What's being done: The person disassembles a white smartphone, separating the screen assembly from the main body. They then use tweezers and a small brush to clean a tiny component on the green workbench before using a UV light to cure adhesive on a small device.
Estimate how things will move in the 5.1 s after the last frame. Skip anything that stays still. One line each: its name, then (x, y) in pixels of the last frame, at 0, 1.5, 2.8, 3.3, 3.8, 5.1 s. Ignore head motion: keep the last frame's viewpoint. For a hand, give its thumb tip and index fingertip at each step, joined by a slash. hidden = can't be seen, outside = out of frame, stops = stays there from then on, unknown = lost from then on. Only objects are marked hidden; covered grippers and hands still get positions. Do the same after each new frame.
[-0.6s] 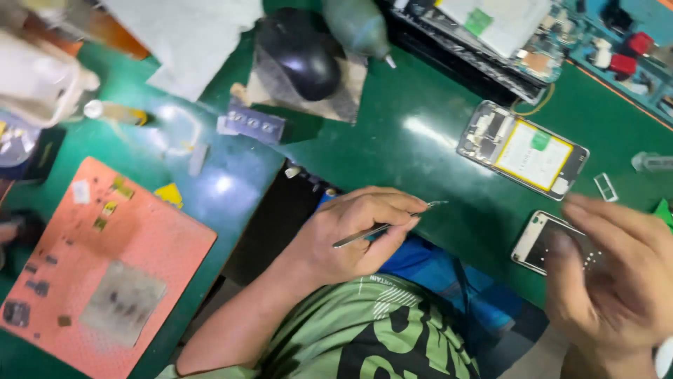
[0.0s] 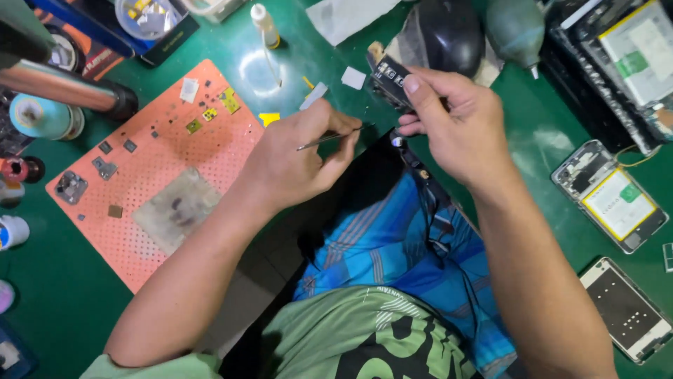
metal tweezers: (328, 138) (315, 155) stops
black UV lamp box with fan: (394, 82) (379, 109) stops
right hand: (411, 84)/(403, 77) outside outside outside outside outside

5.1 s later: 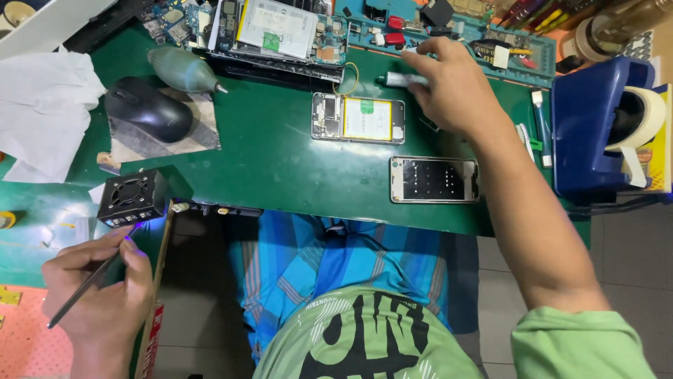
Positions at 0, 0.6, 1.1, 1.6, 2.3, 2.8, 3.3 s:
green solder mask syringe: (410, 80) (442, 67) stops
white tissue: (44, 111) (44, 111) (44, 111) (44, 111) outside (355, 108) (329, 134)
left hand: (126, 240)/(101, 251) (123, 241)/(99, 250) (121, 240)/(98, 251) (118, 244)/(99, 253) (115, 252)/(99, 255) (117, 242)/(96, 250) (116, 241)/(95, 251)
right hand: (415, 84)/(407, 56) (441, 77)/(458, 44) (449, 115)/(455, 109) (265, 146)/(267, 141) (21, 93)/(35, 79) (376, 108)/(368, 91) (334, 140)/(333, 142)

